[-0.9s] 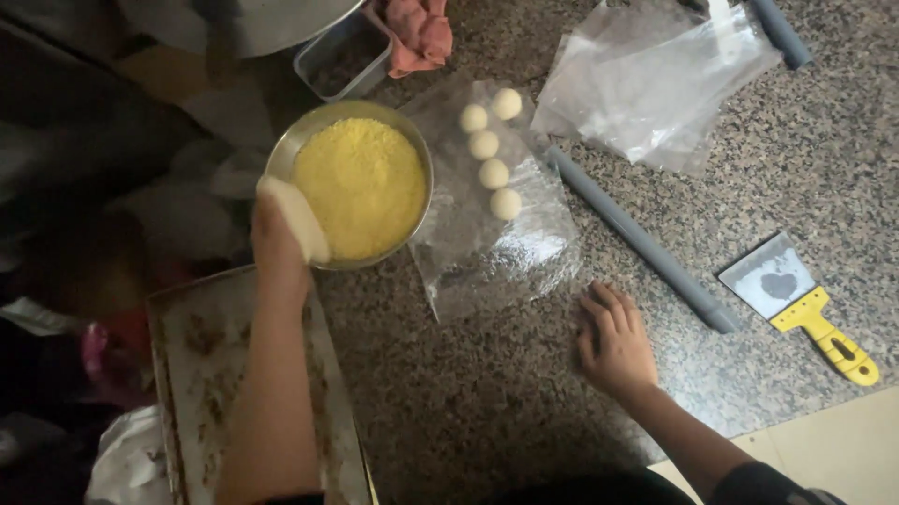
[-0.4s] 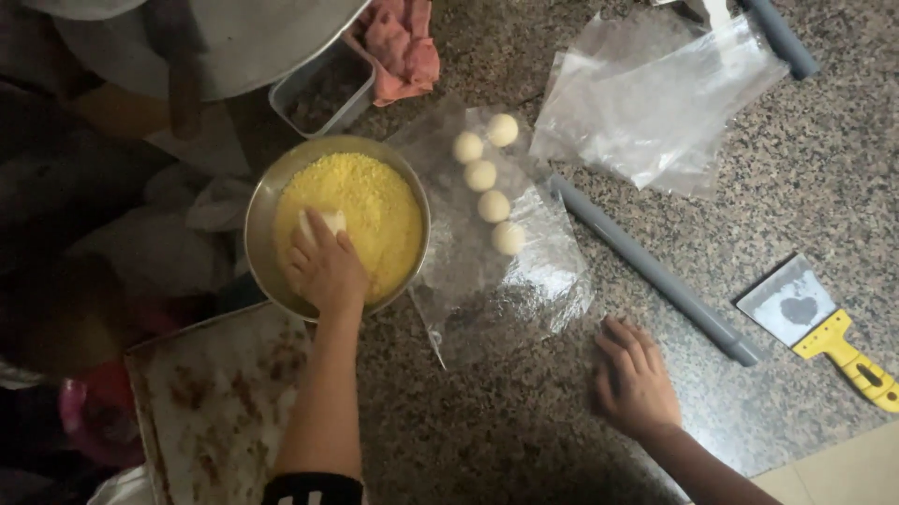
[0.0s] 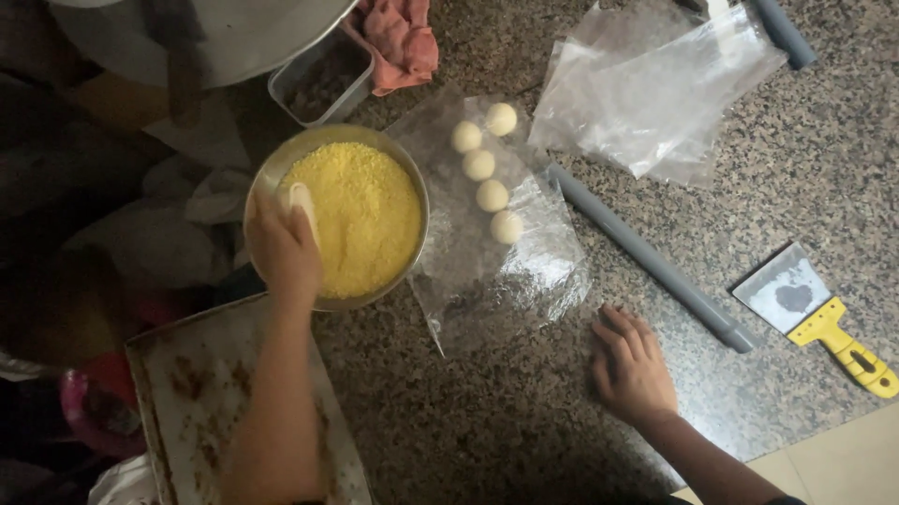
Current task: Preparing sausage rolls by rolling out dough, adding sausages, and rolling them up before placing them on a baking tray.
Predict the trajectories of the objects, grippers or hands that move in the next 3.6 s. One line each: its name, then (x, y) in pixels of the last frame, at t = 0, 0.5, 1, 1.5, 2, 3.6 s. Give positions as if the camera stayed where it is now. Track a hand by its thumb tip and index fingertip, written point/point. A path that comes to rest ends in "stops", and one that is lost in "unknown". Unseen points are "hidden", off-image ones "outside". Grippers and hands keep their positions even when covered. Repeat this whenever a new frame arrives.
pale rectangular dough roll: (301, 213) (322, 227) (310, 232) (294, 249) (189, 415) (233, 395)
left hand: (292, 206)/(260, 183) (320, 214)/(305, 213) (286, 219)/(312, 209) (264, 245)/(288, 230) (191, 423)/(184, 411) outside
right hand: (592, 354)/(593, 324) (592, 353)/(591, 324) (596, 354)/(593, 326) (597, 356)/(594, 329) (594, 352)/(591, 327) (588, 367)/(585, 344)

